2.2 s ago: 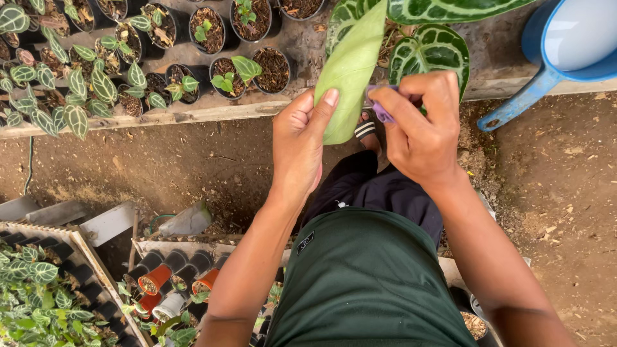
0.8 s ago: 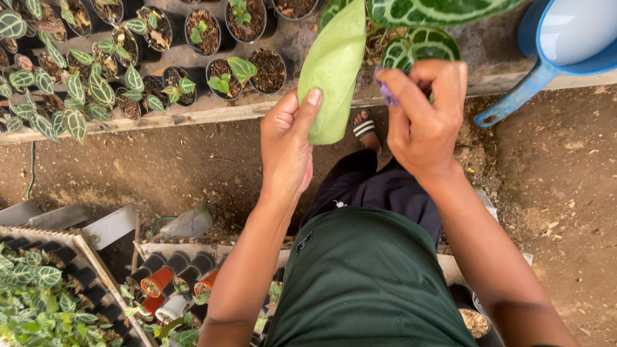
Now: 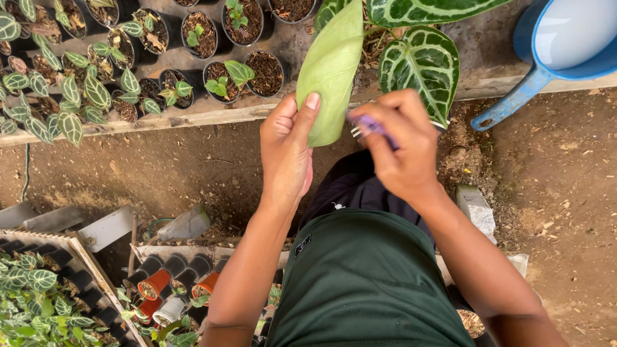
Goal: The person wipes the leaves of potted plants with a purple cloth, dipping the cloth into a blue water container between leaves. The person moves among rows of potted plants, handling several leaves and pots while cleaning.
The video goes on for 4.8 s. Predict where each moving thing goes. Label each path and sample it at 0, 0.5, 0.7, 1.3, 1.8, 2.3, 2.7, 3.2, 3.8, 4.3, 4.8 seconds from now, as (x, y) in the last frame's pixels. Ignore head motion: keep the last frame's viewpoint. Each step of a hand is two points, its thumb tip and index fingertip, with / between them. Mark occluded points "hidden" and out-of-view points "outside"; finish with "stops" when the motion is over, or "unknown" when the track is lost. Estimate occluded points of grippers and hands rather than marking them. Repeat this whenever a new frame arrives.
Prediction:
purple cloth: (372, 127) (360, 130) (375, 114) (363, 117) (362, 123) (361, 118) (346, 142) (368, 101) (368, 144) (359, 159) (365, 159)
left hand: (313, 98)/(325, 91) (317, 102)/(330, 93) (320, 103)/(331, 91) (324, 106)/(333, 93) (322, 105)/(333, 94) (313, 106)/(332, 98) (311, 97)/(331, 90) (332, 119)/(337, 108) (341, 114)/(345, 98) (345, 120)/(351, 104) (338, 119)/(341, 100)
right hand: (368, 124)/(359, 112) (359, 128)/(349, 115) (369, 111)/(363, 96) (366, 122)/(357, 112) (370, 118)/(358, 106) (361, 117)/(354, 100) (352, 140)/(341, 126) (365, 101)/(355, 89) (365, 137)/(356, 122) (366, 153)/(354, 140) (365, 151)/(353, 140)

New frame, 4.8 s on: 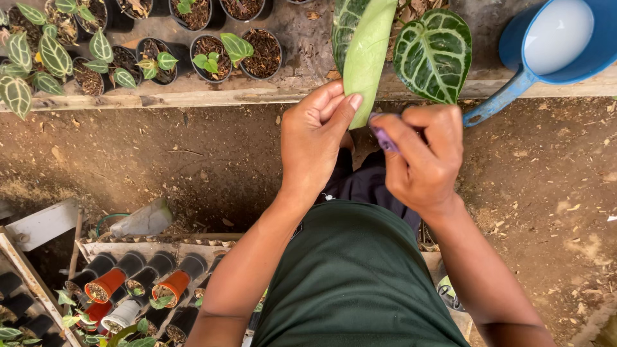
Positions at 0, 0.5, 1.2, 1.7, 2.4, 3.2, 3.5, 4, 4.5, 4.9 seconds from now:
purple cloth: (385, 138) (376, 128) (420, 103) (418, 45) (370, 86) (392, 67) (402, 82) (404, 61) (388, 67) (440, 84)
potted plant with large white-veined leaves: (399, 27) (398, 28) (404, 19) outside (401, 15) (399, 14) (397, 14) (397, 15) (401, 13) (412, 7)
left hand: (358, 97)/(360, 79) (358, 93)/(360, 74) (339, 81)/(347, 67) (326, 49)/(346, 56) (312, 36)/(342, 39) (300, 25)/(331, 30) (293, 24)/(323, 25) (290, 25)/(316, 23) (296, 28)/(322, 25) (298, 38)/(327, 37)
right hand: (383, 131)/(376, 116) (380, 126)/(376, 109) (401, 100)/(396, 87) (406, 32)/(398, 15) (369, 91)/(368, 63) (380, 64)/(377, 47) (389, 76)/(385, 56) (393, 58)/(397, 33) (379, 63)/(382, 36) (422, 81)/(417, 64)

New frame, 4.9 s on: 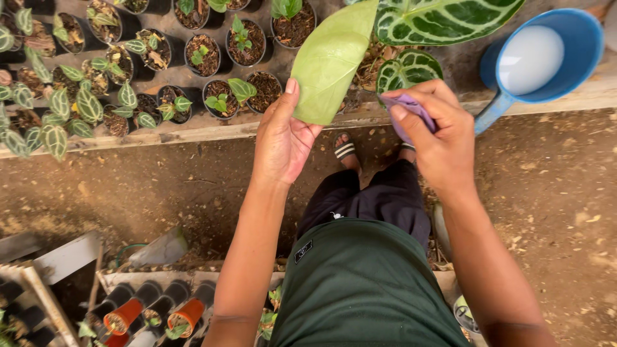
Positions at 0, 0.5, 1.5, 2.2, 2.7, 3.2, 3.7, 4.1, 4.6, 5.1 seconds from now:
purple cloth: (411, 113) (450, 46) (431, 107) (439, 106) (439, 111) (417, 114) (410, 120) (421, 114) (416, 107) (390, 120)
potted plant with large white-veined leaves: (381, 53) (360, 44) (398, 43) (382, 50) (388, 51) (378, 50) (379, 51) (380, 55) (378, 58) (378, 61)
left hand: (288, 84)/(314, 80) (372, 156)/(363, 113) (349, 92)/(413, 86) (408, 114)/(406, 101) (399, 126)/(400, 113) (376, 127)/(378, 111) (379, 112)/(380, 103) (381, 117)/(378, 108) (385, 121)/(380, 114) (382, 123)/(380, 111)
right hand: (396, 112)/(390, 97) (430, 61)/(421, 43) (451, 102)/(422, 97) (424, 104)/(437, 94) (431, 104)/(441, 95) (413, 105)/(417, 93) (401, 111)/(406, 105) (418, 99)/(424, 91) (404, 101)/(405, 91) (400, 123)/(384, 105)

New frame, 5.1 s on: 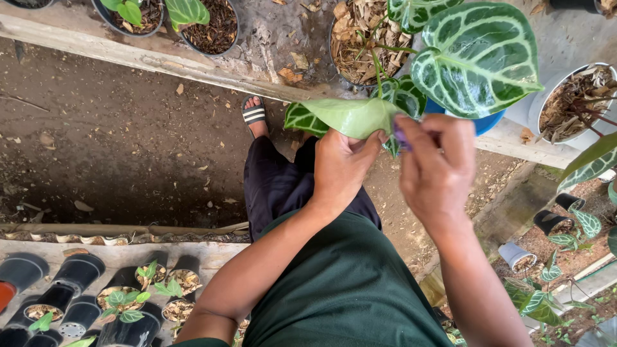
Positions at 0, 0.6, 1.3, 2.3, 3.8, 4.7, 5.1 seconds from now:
purple cloth: (402, 136) (433, 135) (411, 139) (400, 137) (413, 152) (448, 139) (394, 159)
left hand: (382, 132)/(382, 118) (380, 132)/(374, 120) (379, 136)/(377, 126) (378, 142)/(384, 131) (384, 134)/(396, 121) (355, 134)/(370, 120) (371, 156)/(378, 147)
right hand: (408, 141)/(405, 120) (430, 137)/(427, 121) (420, 139)/(415, 123) (402, 144)/(392, 125) (414, 154)/(403, 135) (442, 130)/(440, 114) (390, 149)/(398, 140)

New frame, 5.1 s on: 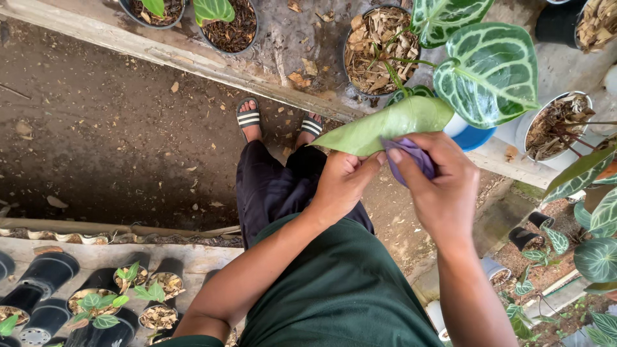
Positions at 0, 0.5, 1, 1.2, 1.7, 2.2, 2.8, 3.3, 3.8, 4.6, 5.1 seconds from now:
purple cloth: (410, 160) (392, 159) (408, 139) (386, 155) (380, 148) (403, 137) (415, 138) (393, 133) (382, 143) (426, 134) (388, 162)
left hand: (384, 157)/(391, 149) (379, 157)/(385, 155) (380, 156)/(388, 142) (381, 154)/(388, 136) (378, 153)/(386, 139) (379, 155)/(386, 139) (375, 153)/(382, 132) (368, 143)/(378, 133) (366, 149)/(376, 133) (371, 145)/(383, 132) (376, 146)/(388, 137)
right hand: (407, 150)/(414, 143) (395, 162)/(390, 141) (403, 147)/(399, 127) (391, 158)/(385, 138) (391, 150)/(384, 130) (389, 137)/(388, 127) (397, 134)/(398, 120) (395, 137)/(385, 119) (389, 147)/(380, 130) (416, 133)/(412, 119) (404, 165)/(398, 149)

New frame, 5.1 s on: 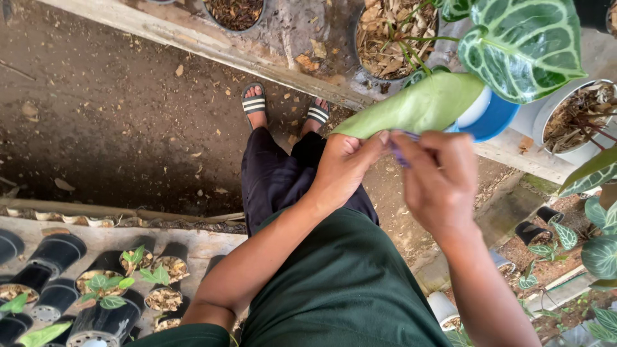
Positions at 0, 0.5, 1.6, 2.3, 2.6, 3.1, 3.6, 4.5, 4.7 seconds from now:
purple cloth: (399, 150) (449, 143) (405, 159) (422, 150) (432, 158) (550, 169) (485, 146) (473, 130) (473, 130)
potted plant with large white-veined leaves: (434, 54) (442, 45) (438, 48) (437, 44) (441, 40) (458, 41) (458, 41) (435, 38) (422, 26)
left hand: (387, 134)/(399, 125) (401, 147)/(403, 159) (381, 155)/(394, 130) (374, 158)/(389, 134) (367, 150)/(378, 122) (412, 192)/(429, 175) (464, 154)/(475, 132) (430, 166)/(427, 152) (411, 166)/(411, 153)
right hand: (416, 154)/(411, 137) (449, 140)/(447, 128) (402, 158)/(395, 137) (415, 143)/(410, 130) (419, 158)/(416, 142) (567, 169)/(560, 159) (503, 149)/(506, 139) (426, 68)/(429, 47) (412, 58)/(413, 43)

